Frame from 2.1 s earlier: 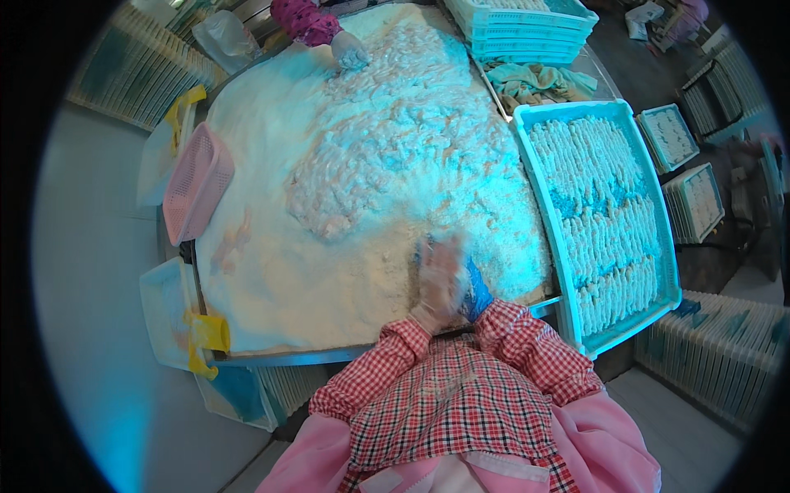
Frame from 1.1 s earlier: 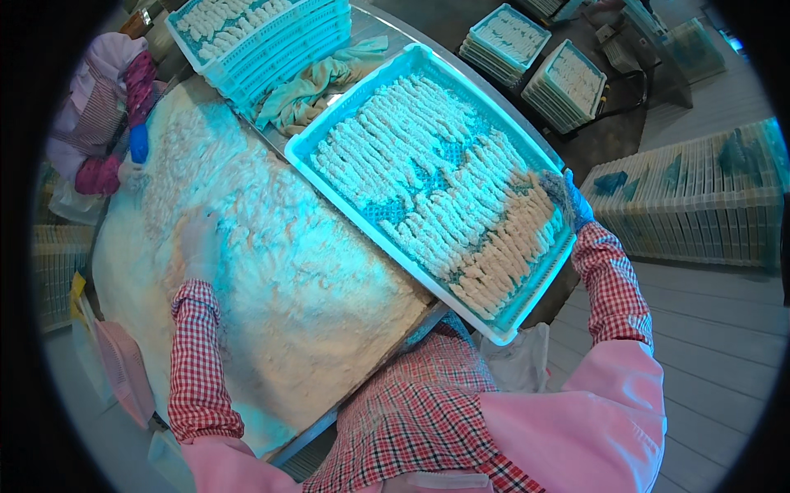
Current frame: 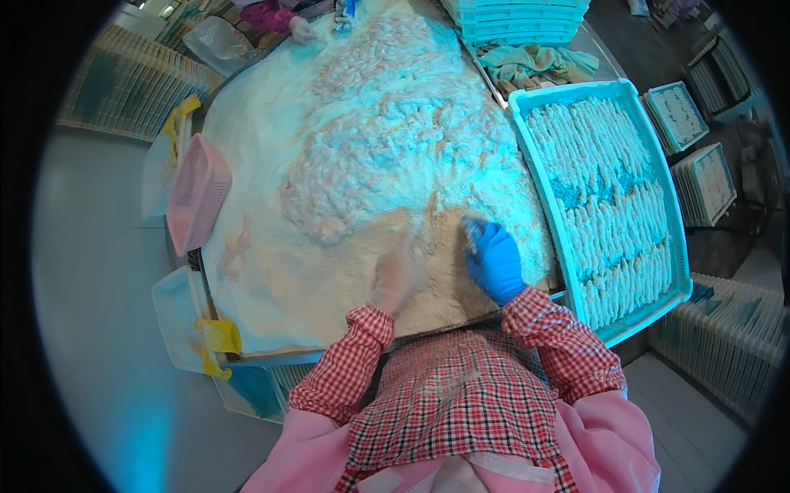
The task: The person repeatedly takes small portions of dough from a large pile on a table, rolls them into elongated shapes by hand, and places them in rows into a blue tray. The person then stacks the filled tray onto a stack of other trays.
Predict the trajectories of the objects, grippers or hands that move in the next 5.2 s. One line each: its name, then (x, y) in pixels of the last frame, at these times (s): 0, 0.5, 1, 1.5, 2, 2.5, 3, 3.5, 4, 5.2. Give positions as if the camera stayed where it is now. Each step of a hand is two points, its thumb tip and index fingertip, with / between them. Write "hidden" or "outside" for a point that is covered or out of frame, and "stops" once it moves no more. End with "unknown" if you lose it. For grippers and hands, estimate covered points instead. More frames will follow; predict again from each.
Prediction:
floured dough strip: (421, 222) (438, 233) (450, 266) (476, 270) (463, 260) (620, 159) (639, 142) hidden hidden hidden
floured dough strip: hidden hidden hidden hidden hidden hidden (413, 112) (410, 156) (431, 221) (451, 260)
left hand: (422, 249)/(410, 224) (419, 240)/(424, 222) (457, 256)/(445, 227) (467, 242)/(456, 213) (468, 245)/(456, 216) (412, 112)/(404, 95) (418, 106)/(413, 104) (416, 151)/(420, 145) (409, 236)/(419, 234) (445, 278)/(440, 252)
right hand: (471, 249)/(469, 215) (466, 270)/(460, 252) (463, 247)/(452, 232) (496, 241)/(476, 221) (479, 235)/(465, 225) (627, 137)/(614, 140) (639, 128)/(638, 124) (463, 231)/(458, 206) (506, 234)/(491, 211) (459, 240)/(448, 239)

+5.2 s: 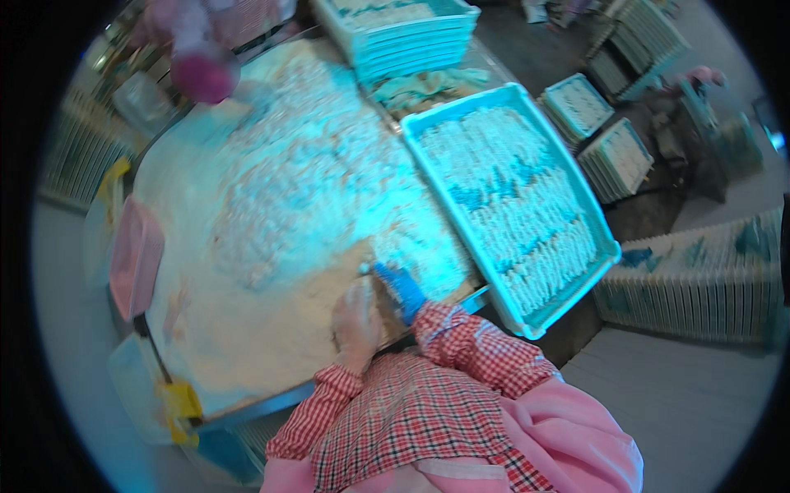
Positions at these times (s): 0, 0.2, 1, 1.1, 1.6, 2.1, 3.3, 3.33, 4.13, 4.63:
floured dough strip: (373, 283) (359, 294) (592, 225) (592, 225) hidden hidden hidden hidden hidden hidden
left hand: (371, 301)/(360, 278) (363, 280)/(345, 259) (334, 278)/(317, 259) (324, 290)/(306, 274) (319, 332)/(294, 322) (327, 342)/(301, 336) (409, 310)/(378, 296) (428, 309)/(397, 293) (662, 303)/(671, 283) (668, 279)/(673, 268)
right hand: (376, 263)/(367, 265) (368, 276)/(357, 267) (595, 221)/(588, 229) (593, 218)/(589, 224) (571, 166)/(580, 160) (531, 117)/(538, 105) (616, 391)/(625, 390) (612, 398)/(617, 399) (648, 353)/(643, 351) (681, 328)/(681, 334)

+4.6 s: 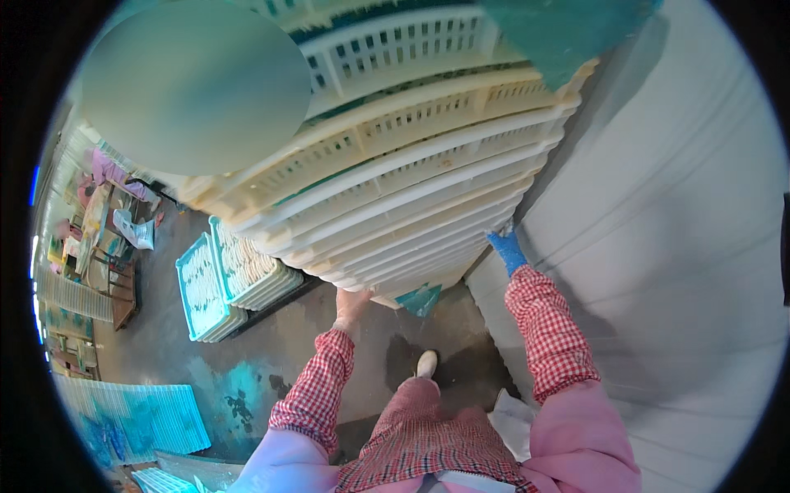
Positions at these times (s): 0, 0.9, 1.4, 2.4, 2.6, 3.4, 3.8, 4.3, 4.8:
empty perforated plastic tray: hidden hidden hidden hidden hidden (177, 97) (160, 353) (235, 465) (245, 456)
blue plastic liner sheet: hidden hidden hidden outside hidden (203, 127) (204, 355) (257, 488) (267, 478)
left hand: (373, 287)/(358, 266) (365, 294)/(355, 281) (370, 299)/(365, 289) unknown
right hand: (482, 228)/(496, 211) (477, 232)/(487, 216) (478, 232)/(487, 216) (473, 224)/(474, 207) (480, 219)/(477, 196) (455, 260)/(433, 214) (319, 419)/(308, 387) (299, 462)/(301, 459) (311, 449)/(315, 444)

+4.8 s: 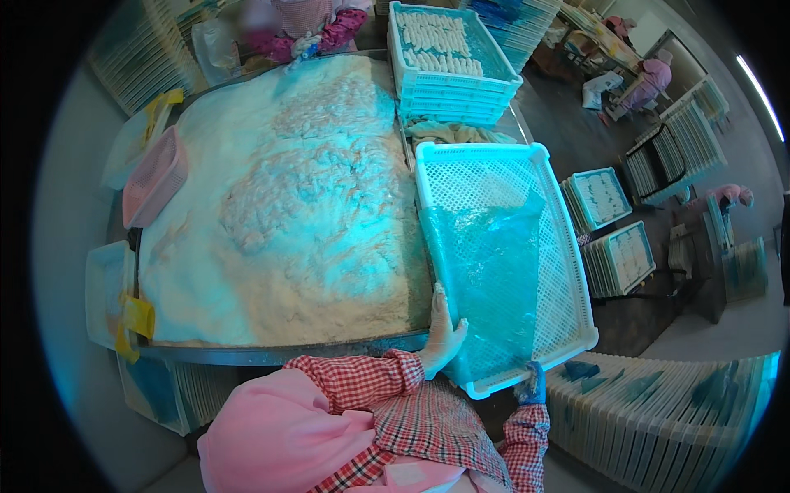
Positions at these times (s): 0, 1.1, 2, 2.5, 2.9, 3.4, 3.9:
blue plastic liner sheet: (484, 283) (477, 277) (632, 231) (525, 257) (505, 264) (497, 253) (497, 253)
left hand: (465, 319)/(438, 286) (437, 371)/(445, 356) (556, 103)/(570, 103) (443, 149)/(446, 154) (414, 166)/(428, 158) (326, 259)/(321, 232) (290, 313)/(269, 311)
right hand: (532, 365)/(527, 362) (487, 323)/(490, 317) (654, 402)/(669, 399) (502, 379)/(505, 369) (483, 383)/(492, 356) (471, 335)/(470, 311) (393, 316)/(390, 293)

